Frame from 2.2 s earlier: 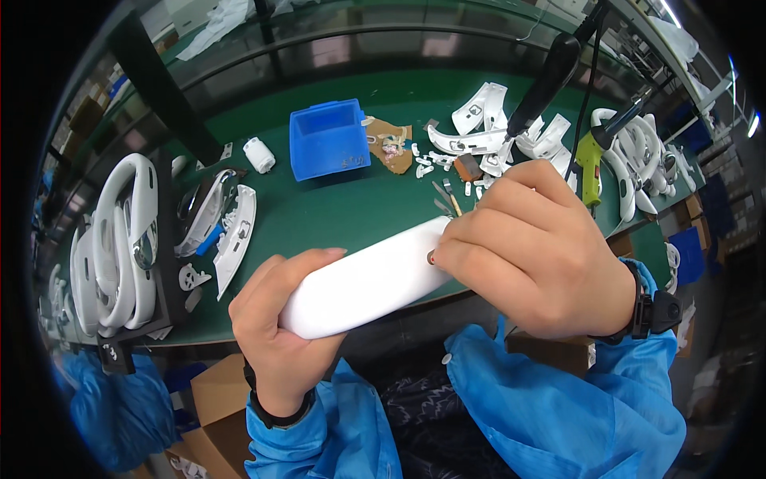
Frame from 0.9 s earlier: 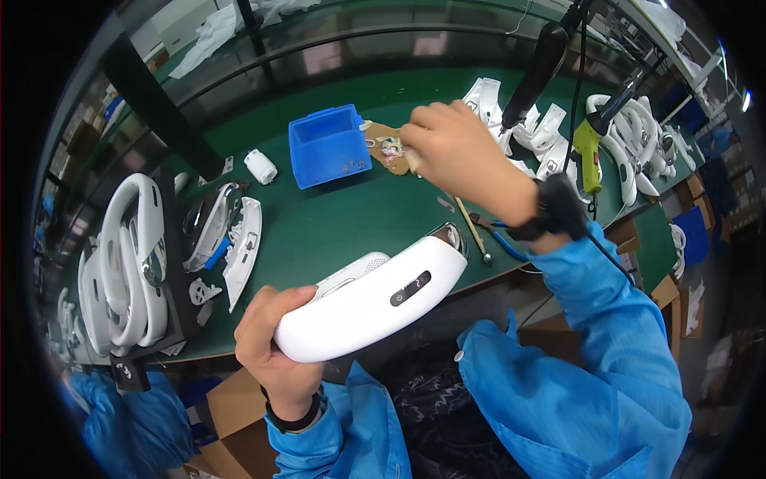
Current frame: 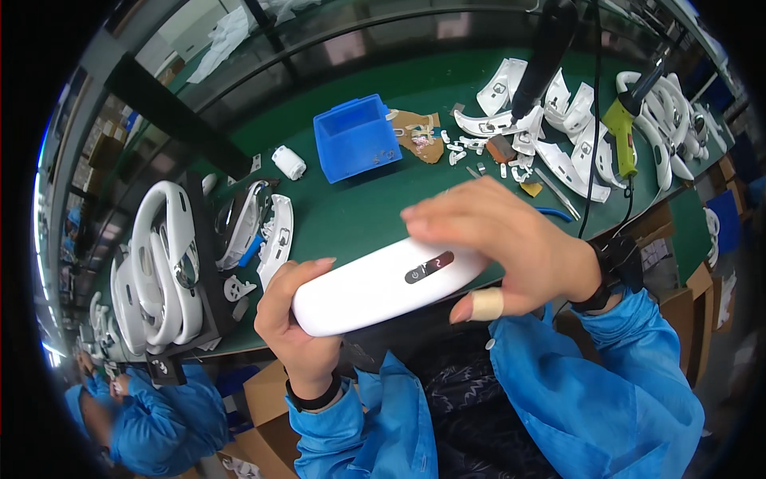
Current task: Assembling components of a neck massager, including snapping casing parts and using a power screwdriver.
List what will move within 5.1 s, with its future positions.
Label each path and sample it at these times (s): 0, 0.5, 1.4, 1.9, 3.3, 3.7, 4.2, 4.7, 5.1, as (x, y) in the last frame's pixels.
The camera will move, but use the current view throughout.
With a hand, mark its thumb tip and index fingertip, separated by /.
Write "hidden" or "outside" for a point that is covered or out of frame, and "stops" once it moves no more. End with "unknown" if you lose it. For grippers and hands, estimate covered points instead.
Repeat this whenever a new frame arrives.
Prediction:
white U-shaped neck massager: (385, 287) (400, 208) (435, 163) (397, 189) (437, 233) (438, 243) (434, 232) (430, 226) (426, 222)
left hand: (342, 294)/(322, 263) (327, 262)/(317, 222) (305, 232)/(333, 192) (376, 217)/(358, 189) (452, 182)/(440, 163) (452, 188)/(440, 165) (452, 181)/(444, 156) (457, 178)/(447, 152) (453, 173)/(446, 151)
right hand: (451, 301)/(421, 232) (468, 266)/(459, 207) (530, 212)/(498, 179) (492, 235)/(454, 226) (519, 214)/(519, 201) (512, 195)/(512, 185) (489, 190)/(489, 186) (493, 183)/(491, 171) (491, 183)/(479, 168)

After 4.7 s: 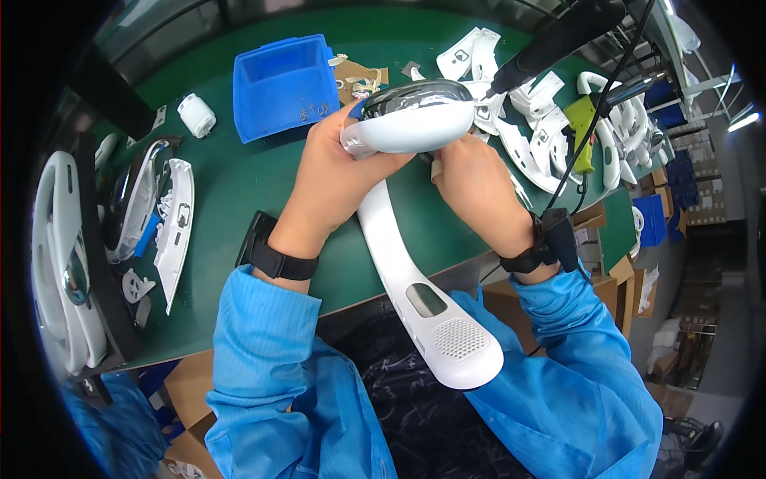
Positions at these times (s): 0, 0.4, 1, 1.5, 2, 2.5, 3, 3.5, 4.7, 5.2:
white U-shaped neck massager: (375, 206) (372, 201) (375, 193) (371, 195) (383, 210) (378, 213) (377, 217) (376, 219) (375, 237) (377, 232)
thin metal blade: hidden (429, 160) (435, 255) (473, 299) (435, 224) (423, 224) (411, 251) (407, 245) (405, 249) (407, 244)
left hand: (419, 150)/(408, 114) (418, 143)/(409, 114) (400, 141)/(396, 122) (388, 139)/(383, 121) (418, 150)/(412, 122) (421, 161)/(416, 133) (426, 143)/(413, 127) (423, 142)/(412, 126) (413, 144)/(391, 138) (417, 145)/(397, 130)
right hand: (445, 157)/(444, 144) (446, 158)/(433, 139) (466, 270)/(467, 261) (500, 305)/(487, 296) (460, 239)/(468, 227) (436, 233)/(444, 220) (431, 256)/(428, 245) (437, 251)/(428, 239) (445, 254)/(423, 243) (427, 245)/(425, 240)

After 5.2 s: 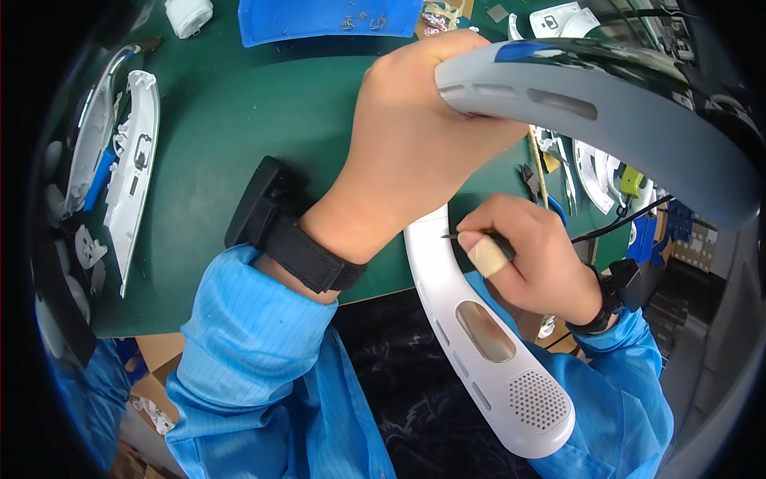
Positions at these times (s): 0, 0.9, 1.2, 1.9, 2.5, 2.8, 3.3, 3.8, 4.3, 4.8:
right hand: (474, 241)/(473, 233) (456, 247)/(466, 239) (470, 242)/(467, 233) (462, 245)/(470, 235) (473, 248)/(474, 237) (464, 245)/(468, 240) (470, 243)/(471, 232) (454, 246)/(461, 236) (475, 244)/(468, 236) (465, 242)/(464, 239)

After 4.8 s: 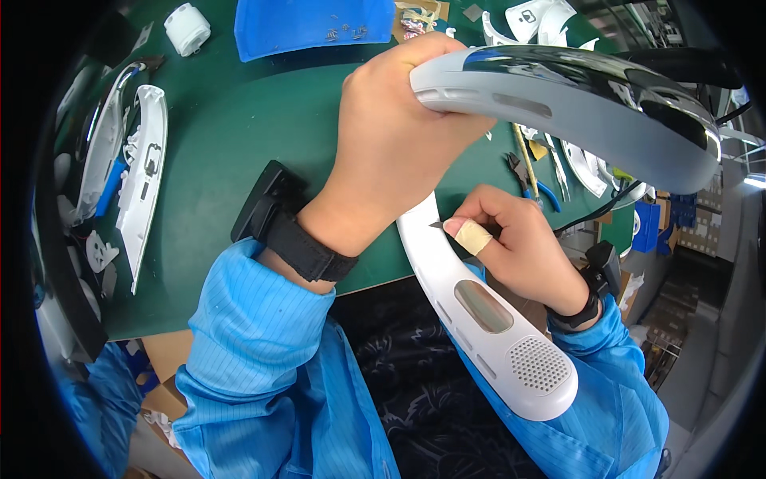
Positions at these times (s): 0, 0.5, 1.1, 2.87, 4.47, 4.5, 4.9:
white U-shaped neck massager: (418, 212) (418, 216) (419, 221) (419, 234) (421, 231) (420, 230) (421, 223)
left hand: (488, 107)/(475, 78) (499, 111)/(484, 75) (501, 114)/(489, 77) (507, 122)/(501, 73) (501, 118)/(492, 80) (500, 119)/(492, 81) (488, 115)/(481, 76)
right hand: (459, 231)/(459, 229) (463, 231)/(465, 227) (455, 224)/(461, 217) (453, 233)/(455, 226) (443, 239)/(459, 237) stops

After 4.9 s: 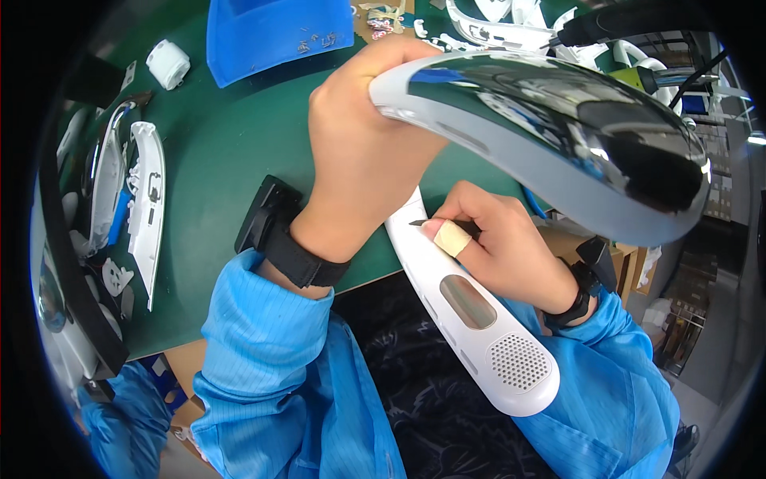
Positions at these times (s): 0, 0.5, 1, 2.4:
left hand: (456, 100)/(441, 62) (455, 102)/(440, 62) (449, 92)/(433, 60) (445, 98)/(433, 36)

